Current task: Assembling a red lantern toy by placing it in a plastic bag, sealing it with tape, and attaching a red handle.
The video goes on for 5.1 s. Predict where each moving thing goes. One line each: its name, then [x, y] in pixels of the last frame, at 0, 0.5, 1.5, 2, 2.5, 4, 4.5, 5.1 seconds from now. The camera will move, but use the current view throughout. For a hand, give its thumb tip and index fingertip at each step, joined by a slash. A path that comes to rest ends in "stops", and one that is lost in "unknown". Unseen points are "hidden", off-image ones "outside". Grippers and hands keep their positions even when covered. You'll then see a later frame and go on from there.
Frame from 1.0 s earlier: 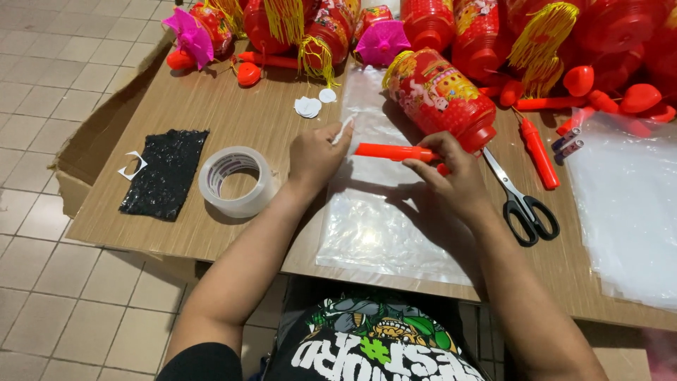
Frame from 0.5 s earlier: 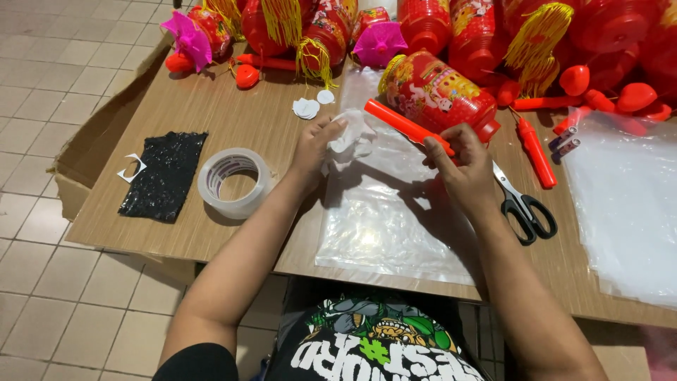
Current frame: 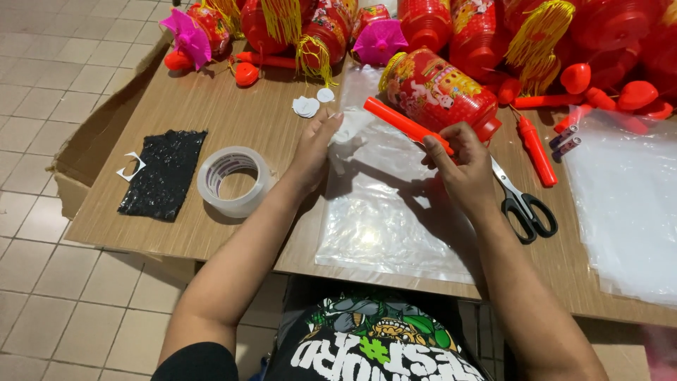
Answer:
red stick handle: [407, 124] [406, 167] [389, 156] [393, 163] [378, 134] [395, 181] [392, 177] [392, 160]
red printed lantern: [440, 94] [426, 104] [437, 96] [438, 95] [438, 93] [421, 96] [418, 96] [410, 95]
crumpled white tissue: [347, 140] [394, 156] hidden hidden [346, 140] [369, 161] stops
left hand: [342, 113]/[342, 126] [395, 163]/[394, 147] [358, 133]/[351, 165] [354, 136]/[356, 167] [335, 123]/[346, 160] [372, 135]/[382, 131] [379, 137]/[383, 138] [375, 132]/[376, 134]
right hand: [424, 139]/[431, 142] [406, 159]/[403, 166] [406, 166]/[403, 154] [405, 170]/[406, 155] [403, 154]/[420, 144] [388, 166]/[372, 182] [377, 179]/[375, 185] [390, 166]/[390, 172]

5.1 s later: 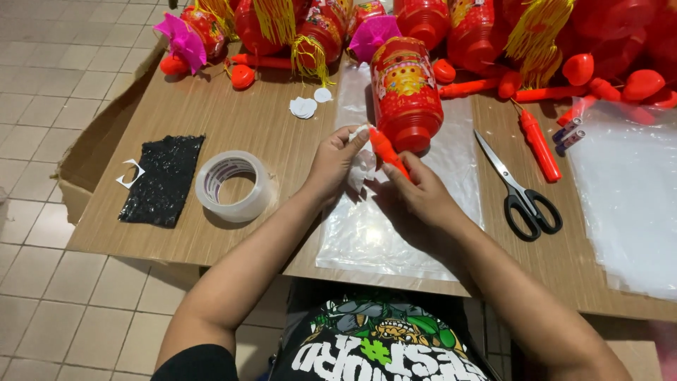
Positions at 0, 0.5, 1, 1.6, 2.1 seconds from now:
red stick handle: [390, 159] [463, 125] [455, 125] stops
left hand: [372, 132]/[373, 133] [332, 133]/[340, 112] [336, 120]/[335, 90] [316, 131]/[320, 114] [311, 126]/[312, 108]
right hand: [389, 165]/[388, 171] [452, 130]/[449, 132] [442, 131]/[439, 137] stops

